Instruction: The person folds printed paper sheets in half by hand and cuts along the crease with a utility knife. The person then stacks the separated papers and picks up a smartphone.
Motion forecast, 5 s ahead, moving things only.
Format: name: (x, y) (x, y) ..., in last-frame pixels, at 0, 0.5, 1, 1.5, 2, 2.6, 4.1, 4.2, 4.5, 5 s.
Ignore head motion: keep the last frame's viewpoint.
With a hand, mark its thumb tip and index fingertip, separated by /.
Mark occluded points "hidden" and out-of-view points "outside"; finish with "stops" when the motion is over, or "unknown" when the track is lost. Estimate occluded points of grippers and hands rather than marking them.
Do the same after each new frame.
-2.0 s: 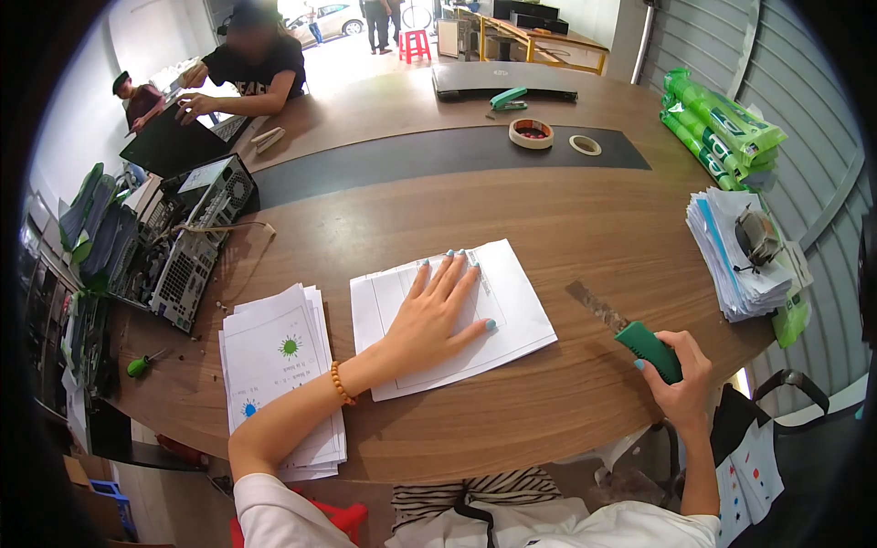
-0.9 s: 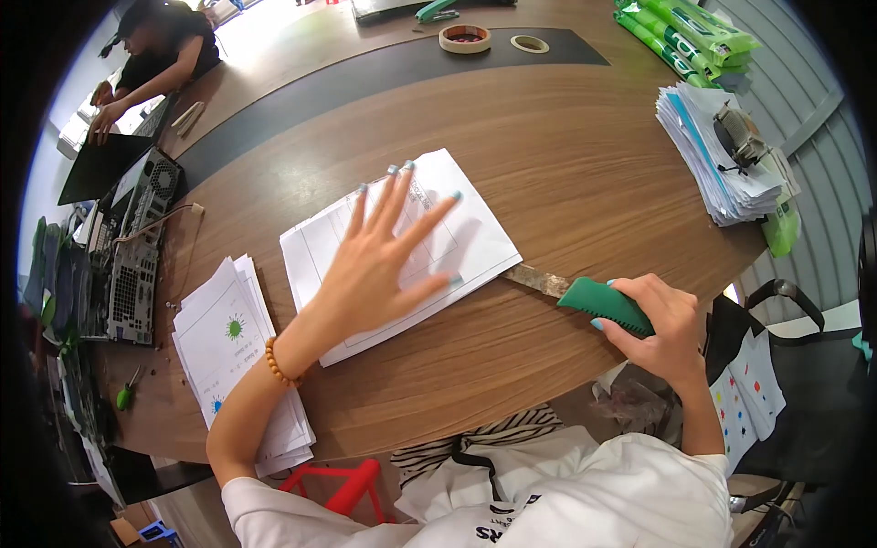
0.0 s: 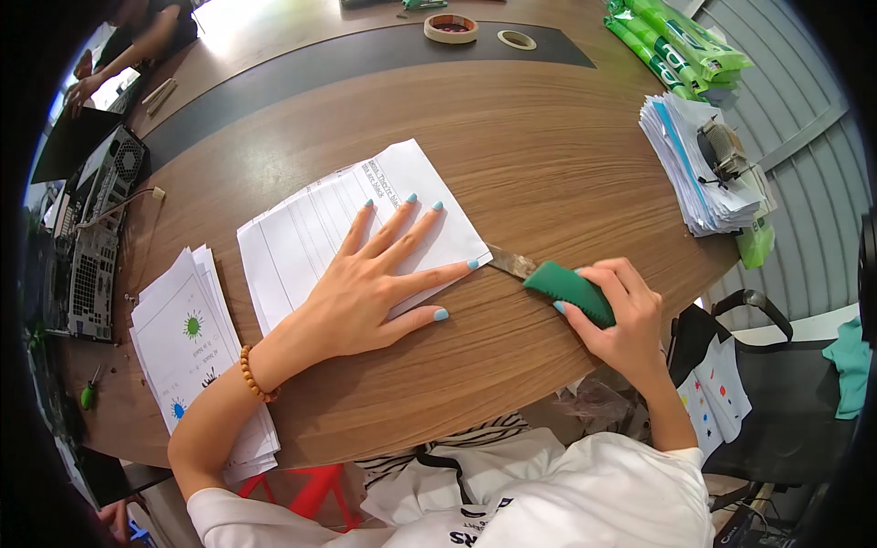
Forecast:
green utility knife: (552, 282) (480, 164) (501, 132) (524, 132) (558, 294) (521, 277) (459, 158) (454, 158) stops
folded printed paper sheets: (362, 247) (357, 242) (358, 235) (340, 229) (342, 229) (336, 233) (338, 225) stops
left hand: (432, 308)/(461, 267) (432, 309)/(462, 269) (423, 290)/(421, 209) (380, 273)/(414, 225) (407, 275)/(399, 233) (407, 278)/(399, 247) (402, 274)/(410, 251) (402, 275)/(410, 252) (398, 279)/(411, 246) (386, 251)/(421, 210)
right hand: (568, 303)/(585, 279) (497, 181)/(514, 160) (516, 150)/(537, 141) (540, 152)/(558, 141) (578, 317)/(594, 286) (541, 299)/(559, 275) (479, 176)/(498, 154) (472, 175)/(490, 154) stops

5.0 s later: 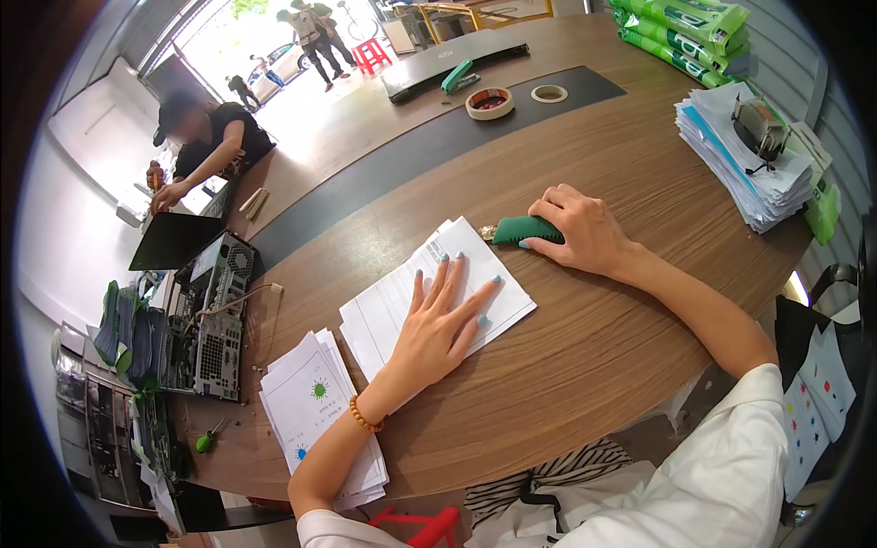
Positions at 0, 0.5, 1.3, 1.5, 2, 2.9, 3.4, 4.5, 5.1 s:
green utility knife: (511, 230) (508, 230) (524, 177) (538, 182) stops
folded printed paper sheets: (436, 304) (436, 305) (434, 310) (434, 310) (441, 311) (395, 221) (423, 219) (281, 241) (336, 413)
left hand: (473, 320)/(494, 283) (473, 324)/(497, 287) (472, 322)/(487, 278) (455, 306)/(450, 258) (404, 312)/(381, 276) (352, 261)/(353, 236) (384, 270)/(355, 219) (95, 418)/(86, 396) (98, 383)/(93, 359)
right hand: (532, 242)/(539, 217) (529, 242)/(540, 219) (539, 193)/(550, 168) (518, 198)/(521, 166) (491, 240)/(488, 228) (494, 205)/(479, 198) (481, 251)/(475, 227) (326, 277)/(313, 281) (348, 380)/(334, 399)

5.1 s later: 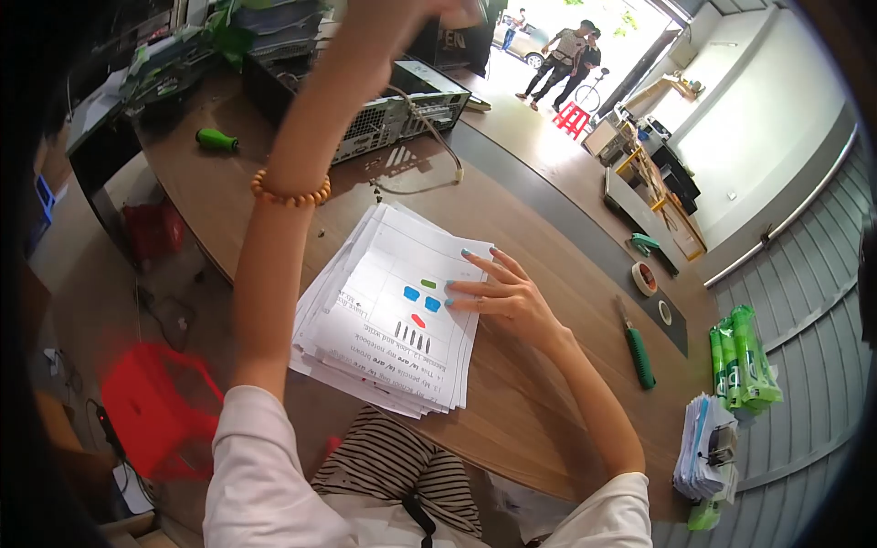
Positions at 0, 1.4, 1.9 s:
folded printed paper sheets: (400, 304) (366, 288) (373, 288)
left hand: outside (348, 292)/(347, 247) (512, 237)/(515, 213)
right hand: (475, 309)/(452, 306) (428, 326)/(444, 305) (429, 326)/(411, 298)

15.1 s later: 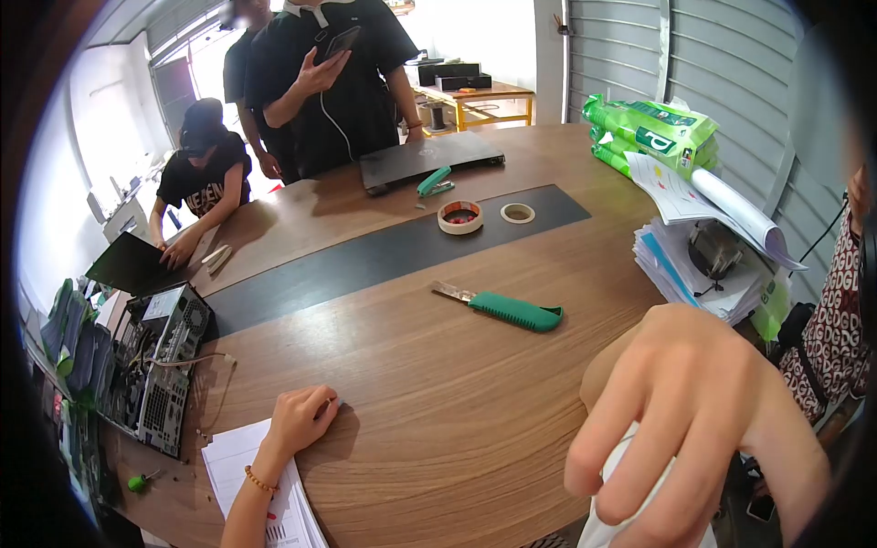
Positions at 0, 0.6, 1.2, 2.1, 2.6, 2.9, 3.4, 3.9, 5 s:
right hand: (668, 539)/outside (707, 515)/(709, 544) (719, 464)/(715, 498) (441, 431)/(418, 462) (424, 418)/(370, 398) (398, 348)/(367, 324) outside (355, 538)/(305, 546) outside

